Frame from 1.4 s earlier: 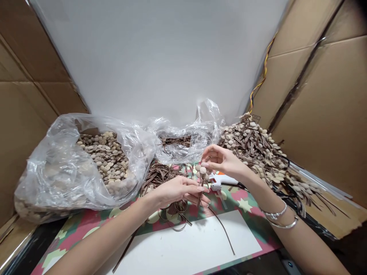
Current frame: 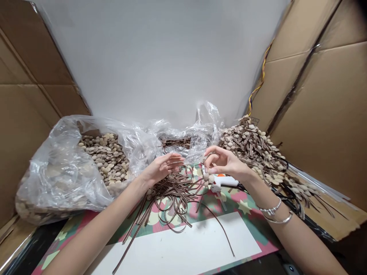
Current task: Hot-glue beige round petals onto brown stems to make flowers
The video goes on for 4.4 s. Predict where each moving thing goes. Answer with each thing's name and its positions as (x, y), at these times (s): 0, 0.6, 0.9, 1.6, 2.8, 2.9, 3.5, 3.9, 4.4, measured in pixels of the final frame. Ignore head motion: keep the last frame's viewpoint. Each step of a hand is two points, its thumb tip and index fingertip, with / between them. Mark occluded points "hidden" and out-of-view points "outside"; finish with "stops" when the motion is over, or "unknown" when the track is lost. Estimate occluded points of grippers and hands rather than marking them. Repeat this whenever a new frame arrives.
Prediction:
beige flower with folded brown stem: (208, 179) (214, 192) (208, 190) (177, 228) (181, 173) (180, 173) (179, 175) (178, 185) (184, 185)
left hand: (173, 154)/(180, 156) (203, 181)/(214, 186) (200, 181)/(207, 184) (173, 156)/(174, 154) (179, 168)/(185, 167) (178, 167)/(183, 166) (177, 169)/(185, 168) (177, 175)/(183, 177) (182, 176)/(187, 179)
right hand: (212, 172)/(206, 156) (216, 181)/(210, 166) (214, 181)/(208, 168) (206, 197)/(201, 198) (196, 159)/(190, 162) (213, 147)/(206, 148) (251, 137)/(254, 124) (261, 145)/(255, 142) (189, 195)/(180, 192)

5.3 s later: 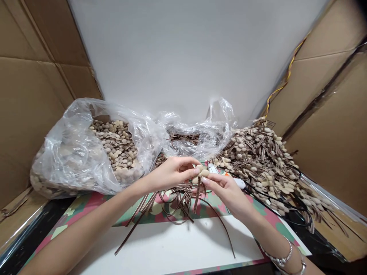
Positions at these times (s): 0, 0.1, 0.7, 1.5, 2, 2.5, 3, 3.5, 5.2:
left hand: (202, 170)/(205, 171) (203, 171)/(206, 172) (200, 172)/(202, 172) (200, 177)/(205, 175) (200, 178)/(204, 177) (193, 166)/(194, 165) (204, 171)/(209, 171) (206, 170)/(213, 171) (109, 160)/(111, 162)
right hand: (203, 179)/(193, 180) (204, 178)/(193, 180) (203, 181)/(193, 182) (202, 182)/(197, 183) (204, 182)/(200, 188) (213, 173)/(212, 178) (204, 185)/(200, 182) (209, 173)/(206, 172) (292, 125)/(290, 130)

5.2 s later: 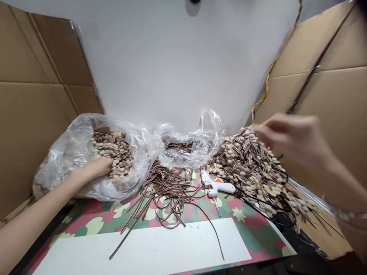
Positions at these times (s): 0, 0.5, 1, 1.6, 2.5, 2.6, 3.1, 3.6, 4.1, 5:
white hot glue gun: (215, 185) (208, 183) (209, 184) (196, 188) (194, 190) (194, 190) (193, 190) (194, 189) (193, 189) (202, 189)
beige round-petal flower head: hidden (121, 151) (164, 182) (166, 183) (165, 186) (166, 186) (165, 185) (165, 185) (165, 187) (162, 182)
left hand: (106, 169)/(108, 171) (123, 152)/(125, 152) (163, 178)/(165, 180) (163, 183)/(167, 180) (165, 182)/(168, 184) (165, 182)/(168, 184) (164, 181)/(166, 184) (164, 180)/(165, 184) (166, 182)/(166, 186) (161, 178)/(166, 177)
right hand: (257, 134)/(259, 138) (222, 184)/(215, 180) (211, 195)/(207, 197) (193, 200)/(198, 203) (193, 200)/(197, 203) (194, 200)/(197, 203) (193, 201)/(193, 201) (194, 200)/(194, 200) (195, 200)/(197, 201) (209, 200)/(209, 192)

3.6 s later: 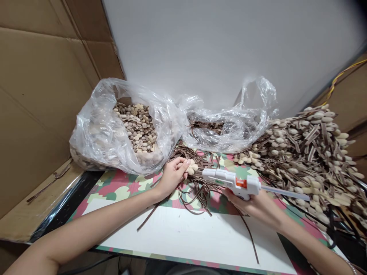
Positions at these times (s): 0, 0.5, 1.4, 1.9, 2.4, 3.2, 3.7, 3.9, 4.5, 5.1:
white hot glue gun: (235, 182) (233, 181) (239, 181) (243, 184) stops
beige round-petal flower head: (191, 167) (191, 169) (188, 163) (190, 162) (207, 184) (236, 188) (233, 192) (232, 191) (234, 197) (235, 195)
brown cord stem: (245, 224) (245, 224) (245, 224) (244, 222) (240, 217) (234, 197) (230, 200) (228, 198) (228, 186) (228, 196)
left hand: (191, 162)/(191, 166) (193, 164)/(193, 168) (188, 159)/(192, 159) (189, 165)/(189, 162) (202, 184)/(204, 187) (230, 187)/(233, 191) (229, 191)/(233, 196) (230, 191)/(231, 195) (228, 195)/(231, 198) (230, 195)/(233, 197)
right hand: (227, 191)/(226, 190) (227, 191)/(228, 192) (241, 192)/(241, 183) (237, 199)/(239, 202) (234, 206)/(237, 213) (227, 171)/(227, 174) (223, 174)/(219, 179) (223, 174)/(222, 174) (226, 171)/(223, 171) (225, 173)/(223, 170)

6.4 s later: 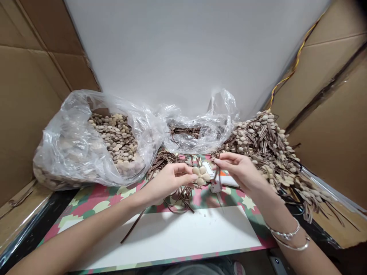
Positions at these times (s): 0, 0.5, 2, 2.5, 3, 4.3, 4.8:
brown cord stem: (218, 174) (215, 195) (207, 190) (209, 188) stops
left hand: (199, 178)/(196, 181) (195, 177)/(191, 181) (198, 180)/(197, 174) (196, 170)/(202, 171) (195, 168)/(200, 165) (197, 172)/(202, 169) (196, 169)/(200, 165)
right hand: (215, 164)/(215, 162) (203, 183)/(215, 172) (203, 181)/(205, 180) (204, 178)/(204, 173) (204, 180)/(202, 174) (203, 175)/(203, 177) (204, 180)/(201, 181)

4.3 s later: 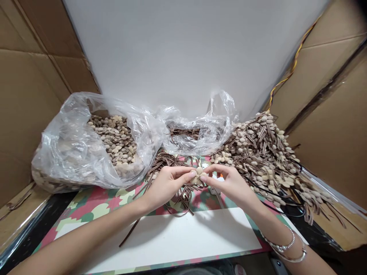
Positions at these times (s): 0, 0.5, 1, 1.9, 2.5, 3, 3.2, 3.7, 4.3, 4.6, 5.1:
beige round-petal flower head: (198, 175) (197, 174) (198, 174) (197, 176) (194, 166) (202, 162) (216, 153) (219, 152) (217, 153) (207, 160) (203, 163)
brown cord stem: (209, 190) (209, 190) (209, 191) (206, 191) (197, 185) (200, 177) (212, 168) (214, 168) (214, 170) (207, 177) (207, 179)
beige round-petal flower head: (154, 178) (154, 178) (154, 178) (154, 178) (154, 178) (154, 178) (154, 178) (154, 178) (153, 177) (161, 168) (174, 159)
left hand: (195, 174)/(201, 171) (195, 171)/(199, 167) (194, 170)/(195, 168) (192, 176)/(196, 175) (204, 190)/(209, 196) (200, 190)/(201, 190) (168, 154)/(163, 164) (156, 156)/(154, 157) (158, 180)/(156, 176) (166, 169)/(161, 172) (179, 164)/(178, 167)
right hand: (202, 176)/(202, 179) (203, 181)/(201, 183) (205, 176)/(204, 179) (202, 175)/(199, 177) (203, 169)/(199, 167) (210, 163)/(208, 161) (223, 155)/(220, 153) (226, 154)/(223, 151) (224, 155)/(220, 153) (216, 162)/(211, 159) (211, 163)/(206, 161)

